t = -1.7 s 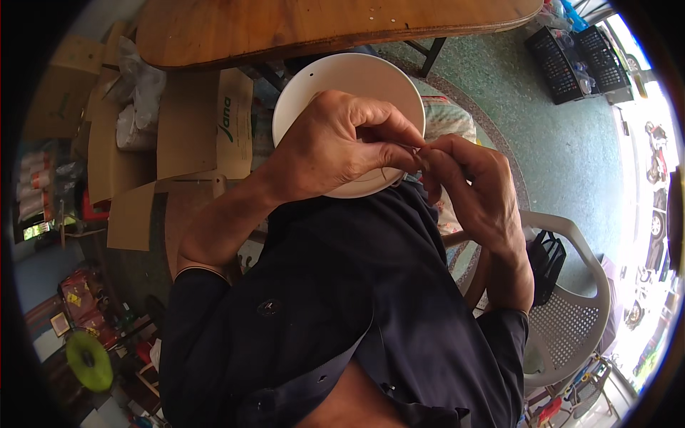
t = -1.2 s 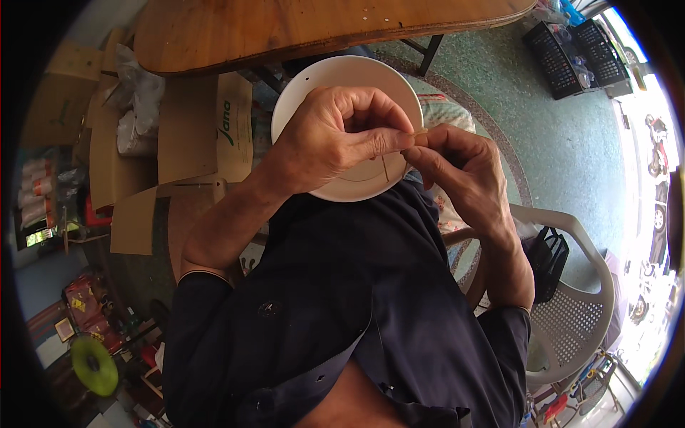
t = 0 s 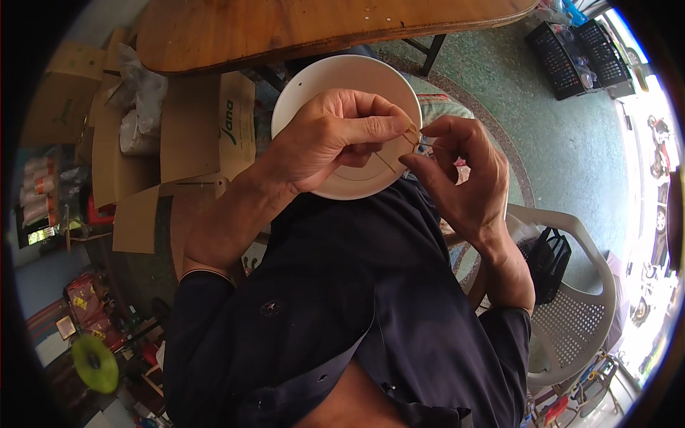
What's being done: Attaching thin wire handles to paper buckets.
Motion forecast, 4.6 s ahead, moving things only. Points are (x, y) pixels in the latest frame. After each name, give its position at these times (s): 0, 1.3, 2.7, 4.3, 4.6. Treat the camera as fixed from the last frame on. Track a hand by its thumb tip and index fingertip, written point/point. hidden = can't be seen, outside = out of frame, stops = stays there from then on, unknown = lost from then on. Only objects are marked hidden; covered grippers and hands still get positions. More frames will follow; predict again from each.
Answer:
orange paper bucket: (347, 126) (347, 126) (347, 126) (299, 137) (281, 153)
thin tan handle cord: (409, 141) (418, 161) (514, 174) (364, 147) (330, 185)
left hand: (401, 116)/(407, 128) (406, 141)/(413, 121) (408, 174)/(407, 169) (324, 153)/(324, 144) (267, 89)/(312, 98)
right hand: (406, 157)/(427, 132) (439, 156)/(440, 164) (626, 186)/(608, 206) (363, 26)/(343, 35) (304, 106)/(292, 102)

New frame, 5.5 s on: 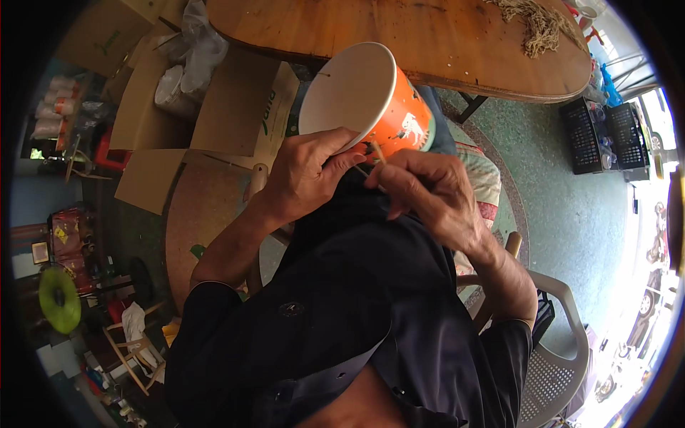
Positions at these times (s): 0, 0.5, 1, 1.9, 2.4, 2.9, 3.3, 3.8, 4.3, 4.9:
orange paper bucket: (369, 107) (402, 180) (415, 166) (411, 146) (440, 167) (400, 112) (404, 116) stops
thin tan handle cord: (375, 158) (514, 172) (476, 132) (490, 111) (576, 142) (435, 98) (444, 108) (449, 117) (449, 123) (448, 127)
left hand: (366, 153)/(366, 135) (402, 206)/(425, 176) (398, 236)/(417, 204) (387, 169)/(385, 142) (414, 183)/(439, 171) (409, 155)/(405, 132) (414, 166)/(414, 136) (414, 174)/(424, 138) (418, 183)/(428, 142) (424, 165)/(436, 158)
right hand: (383, 174)/(375, 189) (500, 174)/(468, 174) (523, 92)/(504, 81) (548, 116)/(535, 115) unknown

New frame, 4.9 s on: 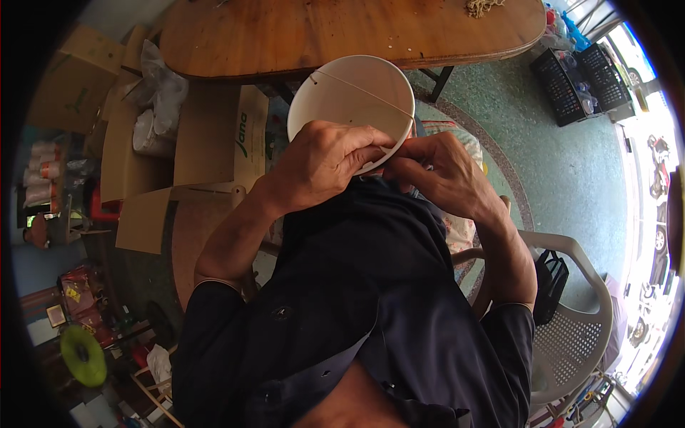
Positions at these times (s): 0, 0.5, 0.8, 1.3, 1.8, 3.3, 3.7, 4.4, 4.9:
orange paper bucket: (352, 113) (348, 116) (344, 115) (350, 119) (345, 122) (331, 112) (323, 108) (324, 148) (327, 147)
thin tan handle cord: (396, 107) (393, 111) (390, 107) (395, 112) (396, 114) (389, 116) (385, 109) (368, 159) (395, 143)
left hand: (379, 150)/(390, 140) (379, 154)/(384, 153) (381, 152)/(385, 149) (383, 158)/(393, 149) (391, 159)/(389, 158) (371, 134)/(369, 120) (360, 138)/(358, 121) (328, 117)/(335, 106) (325, 111)/(332, 98)
right hand: (400, 165)/(389, 168) (400, 170)/(394, 175) (399, 165)/(391, 172) (405, 169)/(395, 174) (408, 163)/(397, 173) (419, 135)/(405, 127) (391, 142)/(385, 125) (436, 132)/(417, 129) (424, 156)/(406, 154)

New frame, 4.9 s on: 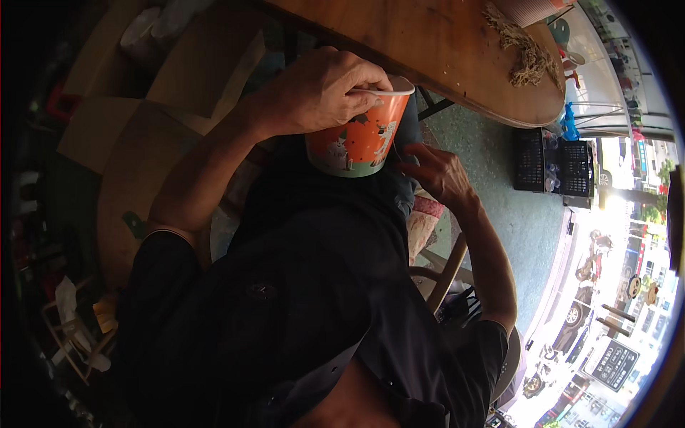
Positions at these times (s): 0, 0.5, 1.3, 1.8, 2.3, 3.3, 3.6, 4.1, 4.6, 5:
orange paper bucket: (356, 128) (355, 129) (353, 129) (361, 126) (361, 126) (361, 126) (361, 126) (355, 126) (373, 141) (372, 144)
thin tan handle cord: (396, 150) (447, 82) (402, 135) (400, 142) (408, 142) (411, 135) (418, 134) (431, 127) (425, 137) (407, 135)
left hand: (378, 96)/(386, 88) (375, 126)/(389, 102) (404, 135)/(426, 115) (400, 139)/(402, 132) (408, 133)/(423, 119) (402, 131)/(406, 128) (403, 134)/(402, 129) (356, 152)/(379, 120) (386, 150)/(402, 103) (388, 150)/(413, 96)
right hand: (417, 172)/(402, 164) (523, 114)/(508, 103) (413, 135)/(430, 132) (412, 139)/(421, 132) (418, 140)/(414, 137) (417, 141)/(414, 138) (428, 141)/(428, 136) (451, 136)/(453, 133) (442, 149)/(446, 143) (419, 148)/(421, 142)

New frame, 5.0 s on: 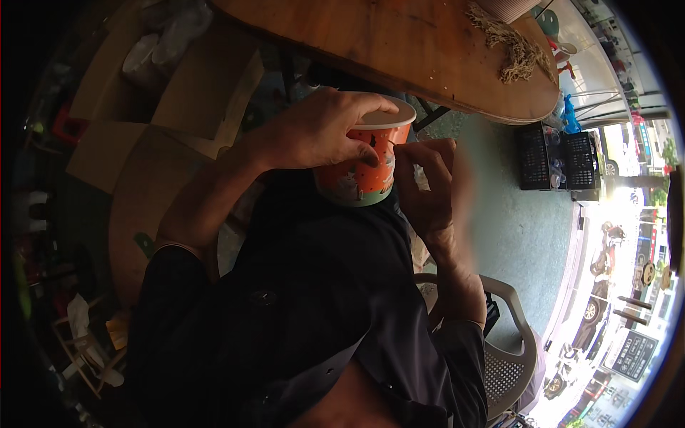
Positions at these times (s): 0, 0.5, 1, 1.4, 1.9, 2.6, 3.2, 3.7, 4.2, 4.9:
orange paper bucket: (361, 155) (359, 154) (359, 152) (359, 150) (358, 151) (353, 148) (357, 147) (351, 147) (363, 151) (393, 161)
thin tan handle cord: (394, 143) (390, 142) (387, 145) (385, 147) (380, 158) (381, 166) (375, 149) (388, 146) (400, 142) (429, 170)
left hand: (378, 160)/(398, 105) (379, 162)/(399, 107) (382, 165)/(403, 115) (382, 165)/(396, 133) (380, 149)/(386, 153) (372, 160)/(372, 161) (368, 134)/(367, 138) (384, 111)/(382, 117) (394, 144)/(391, 141) (404, 202)/(396, 204)
right hand: (408, 155)/(407, 148) (403, 156)/(403, 149) (400, 155)/(401, 149) (398, 154)/(400, 149) (393, 161)/(395, 156) (393, 172)/(397, 158) (395, 161)/(391, 147) (383, 160)/(378, 157) (386, 158)/(382, 151) (441, 143)/(445, 133)

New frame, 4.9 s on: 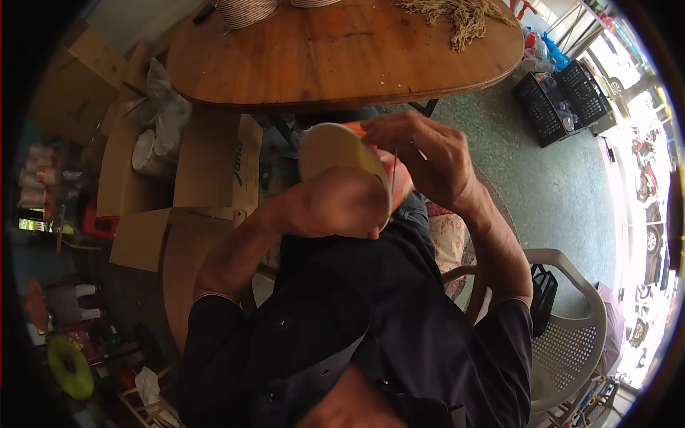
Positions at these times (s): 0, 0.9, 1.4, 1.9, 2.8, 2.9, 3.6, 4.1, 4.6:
orange paper bucket: (351, 177) (350, 216) (363, 176) (367, 173) (358, 169) stops
thin tan handle cord: (394, 171) (379, 145) (362, 174) (377, 159) (362, 156) (362, 157) (363, 166) (370, 168) (358, 163)
left hand: (384, 208)/(379, 212) (333, 156)/(329, 155) (348, 156)/(347, 161) (360, 179)/(362, 186) (353, 151)/(356, 161) (352, 151)/(356, 161) (351, 172)/(355, 140) (357, 167)/(358, 154) (351, 162)/(349, 159)
right hand: (394, 142)/(388, 133) (418, 104)/(410, 110) (389, 162)/(384, 156) (395, 136)/(400, 128) (365, 184)/(362, 162) (366, 180)/(364, 164) (374, 174)/(377, 170) (377, 156)/(373, 158) (359, 172)/(365, 165)

